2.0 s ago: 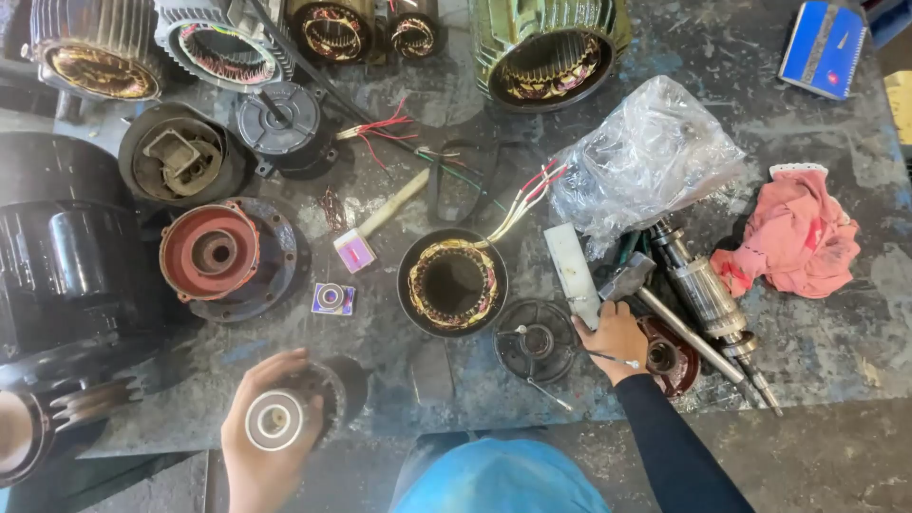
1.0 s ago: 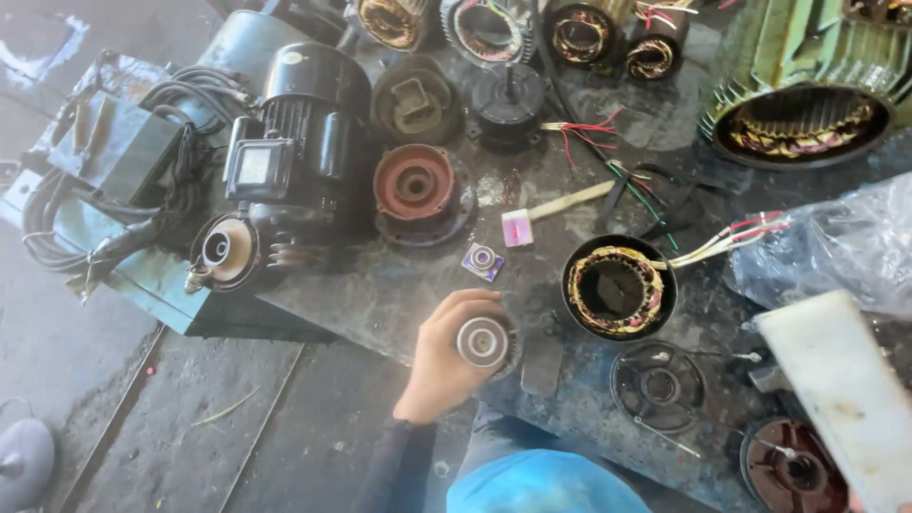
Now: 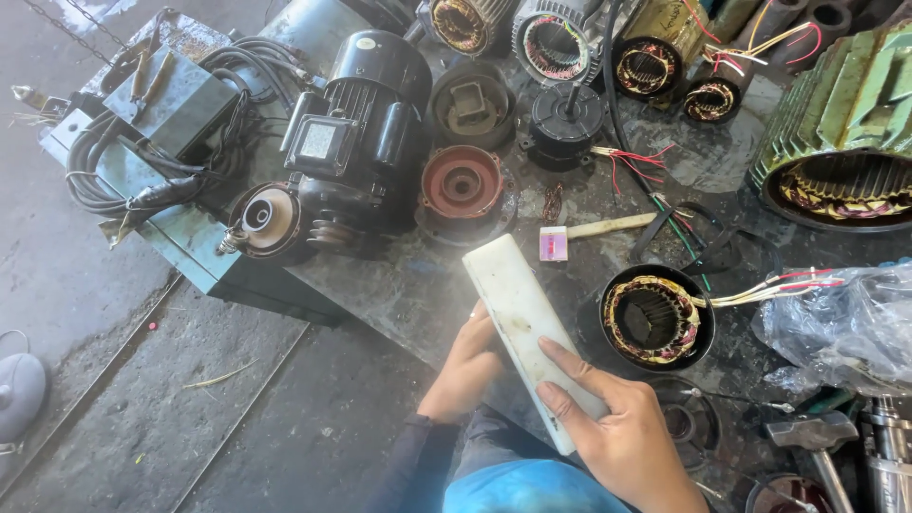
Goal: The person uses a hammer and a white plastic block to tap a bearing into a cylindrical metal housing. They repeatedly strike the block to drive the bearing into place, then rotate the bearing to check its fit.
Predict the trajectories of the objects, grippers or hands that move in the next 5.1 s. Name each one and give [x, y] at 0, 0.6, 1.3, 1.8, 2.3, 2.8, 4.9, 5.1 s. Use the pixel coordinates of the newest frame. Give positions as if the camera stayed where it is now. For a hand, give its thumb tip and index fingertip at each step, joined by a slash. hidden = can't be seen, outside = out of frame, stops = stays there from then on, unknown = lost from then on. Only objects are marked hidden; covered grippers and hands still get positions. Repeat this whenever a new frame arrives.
wide white plastic block: [533, 342] [516, 345] [505, 325] [501, 317] [509, 318] [504, 323] [511, 327] [497, 329]
left hand: [509, 360]/[536, 331] [516, 349]/[525, 339] [499, 373]/[524, 327] [517, 320]/[501, 307] [518, 320]/[465, 281] [523, 325]/[480, 295] [514, 320]/[513, 323] [507, 324]/[502, 328]
right hand: [546, 392]/[544, 345] [547, 392]/[527, 347] [538, 356]/[522, 324] [528, 357]/[513, 314] [536, 365]/[529, 316] [533, 370]/[533, 315] unknown

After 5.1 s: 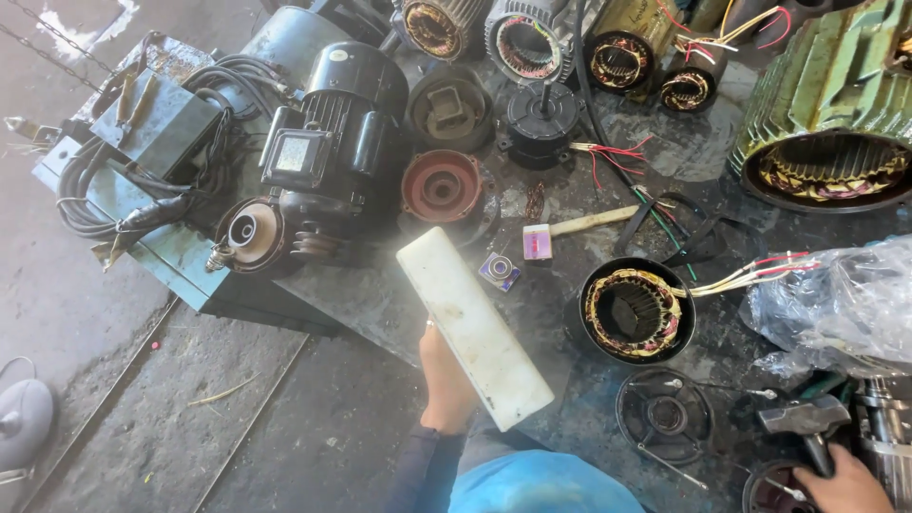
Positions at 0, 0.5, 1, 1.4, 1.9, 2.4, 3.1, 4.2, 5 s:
wide white plastic block: [473, 328] [485, 324] [495, 316] [497, 318] [494, 315] [490, 311] [497, 310] [477, 274] [469, 282]
steel hammer: [812, 435] [758, 411] [662, 370] [510, 304] [494, 301] [493, 296] [525, 256] [508, 363] [510, 344]
left hand: [483, 322]/[477, 326] [499, 313]/[489, 324] [510, 311]/[495, 321] [519, 315]/[500, 305] [515, 315]/[497, 294] [510, 314]/[493, 314] [507, 308]/[498, 298] [503, 322]/[500, 322] [505, 310]/[486, 310]

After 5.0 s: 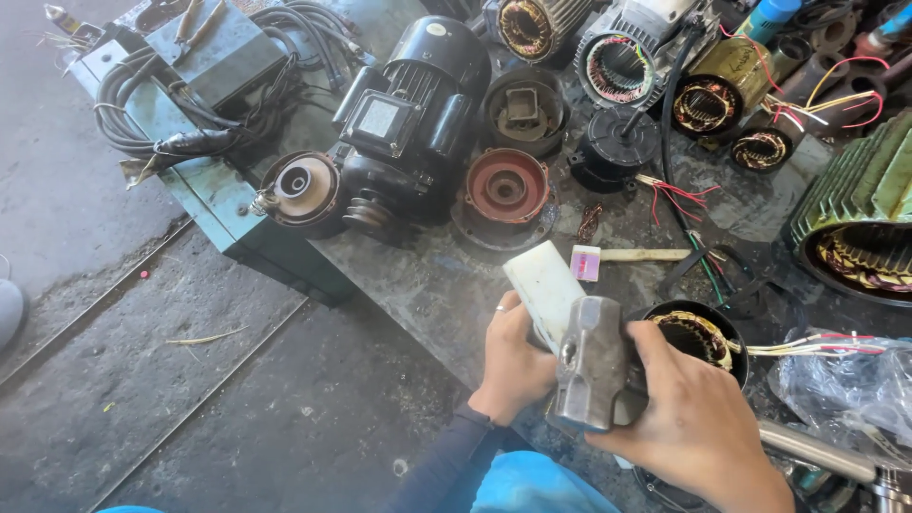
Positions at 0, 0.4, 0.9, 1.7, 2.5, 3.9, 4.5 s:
wide white plastic block: [549, 296] [543, 300] [584, 357] [592, 352] [594, 358] [602, 348] [580, 339]
steel hammer: [601, 373] [598, 375] [625, 350] [708, 320] [638, 328] [654, 344] [651, 336]
left hand: [584, 334]/[559, 329] [592, 338]/[577, 327] [598, 342]/[582, 328] [602, 336]/[589, 321] [610, 345]/[597, 326] [611, 347]/[601, 324] [599, 345]/[590, 322]
right hand: [589, 434]/[627, 351] [587, 430]/[625, 363] [596, 386]/[626, 343] [660, 362]/[661, 312] [609, 358]/[642, 333] [639, 381]/[664, 329] [590, 381]/[656, 383]

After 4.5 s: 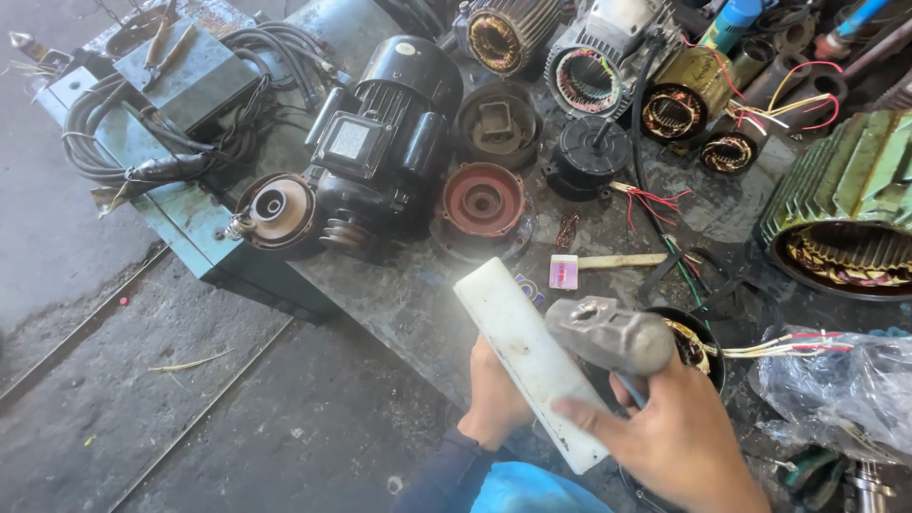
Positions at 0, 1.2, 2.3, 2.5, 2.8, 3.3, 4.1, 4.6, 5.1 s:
cylindrical metal rotor with bearing: hidden [541, 358] [542, 371] [538, 349] [529, 338] [483, 318] [436, 299] [447, 298] [453, 316]
wide white plastic block: [532, 365] [585, 321] [543, 306] [540, 297] [541, 293] [533, 278] stops
steel hammer: [618, 348] [631, 341] [583, 345] [578, 339] [576, 336] [549, 363] [558, 419] stops
narrow cream plastic bar: [621, 261] [621, 261] [621, 261] [621, 261] [621, 261] [621, 261] [621, 261] [612, 244] [494, 273]
left hand: [570, 359]/[560, 336] [575, 371]/[550, 334] [579, 400]/[554, 346] [573, 371]/[550, 330] [562, 365]/[540, 318] [513, 318]/[501, 305] [464, 295]/[456, 290] [469, 292]/[456, 294] [471, 306]/[457, 300]
right hand: [561, 397]/[627, 394] [594, 338]/[605, 331] [570, 358]/[584, 340] [568, 355]/[579, 346] [566, 353]/[576, 338] [551, 384]/[559, 369] [593, 280]/[589, 263] [610, 247]/[599, 239] [476, 301]/[459, 253]

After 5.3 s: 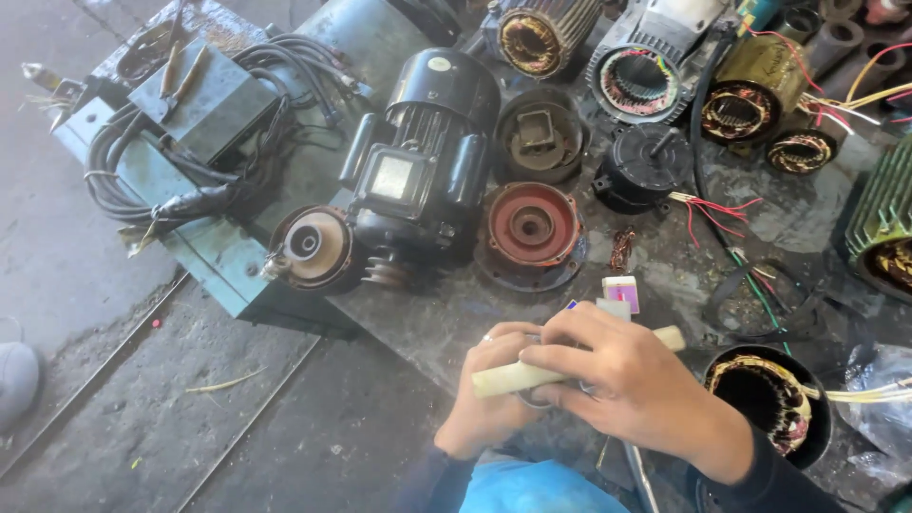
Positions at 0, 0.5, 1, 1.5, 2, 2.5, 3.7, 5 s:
cylindrical metal rotor with bearing: [545, 386] [546, 384] [546, 381] [526, 381] hidden hidden [547, 380] hidden
steel hammer: [638, 473] [638, 473] [638, 473] [638, 473] [638, 473] [638, 473] [701, 445] [635, 362]
narrow cream plastic bar: [577, 362] [579, 387] [566, 397] [555, 375] [572, 402] [563, 402] [567, 392] [551, 392]
left hand: [557, 382]/[544, 378] [571, 394]/[560, 361] [576, 414]/[559, 342] [561, 403]/[541, 343] [566, 394]/[567, 371] [590, 407]/[577, 366] [575, 394]/[562, 374] [566, 391]/[554, 359]
right hand: [534, 389]/[525, 362] [545, 401]/[524, 376] [583, 424]/[577, 350] [576, 385]/[553, 344] [534, 426]/[522, 406] [605, 401]/[571, 383] [681, 466]/[680, 467] [639, 419]/[643, 383]

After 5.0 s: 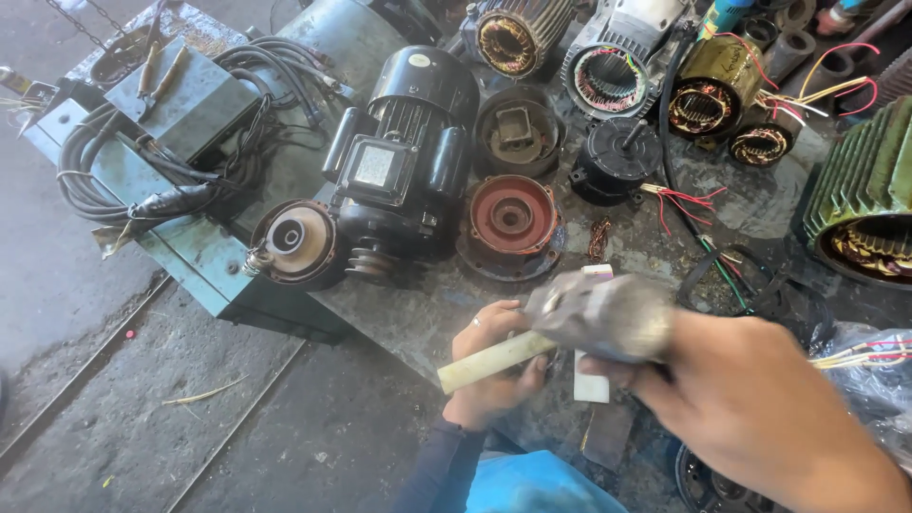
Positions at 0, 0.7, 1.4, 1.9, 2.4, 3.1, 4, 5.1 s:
steel hammer: [610, 322] [549, 324] [583, 320] [533, 340] [595, 303] [596, 334] [614, 342] [600, 344]
narrow cream plastic bar: [530, 346] [504, 342] [521, 339] [549, 331] [524, 352] [540, 339] [543, 355] [539, 348]
left hand: [546, 353]/[534, 326] [537, 350]/[525, 315] [545, 343]/[530, 314] [555, 349]/[545, 314] [556, 349]/[541, 310] [558, 350]/[540, 320] [568, 360]/[552, 328] [563, 355]/[547, 323]
right hand: [614, 371]/[618, 340] [552, 369]/[583, 356] [608, 390]/[600, 335] [536, 382]/[567, 375] [581, 351]/[606, 356] [602, 372]/[619, 344] [611, 378]/[634, 362] [600, 381]/[632, 364]

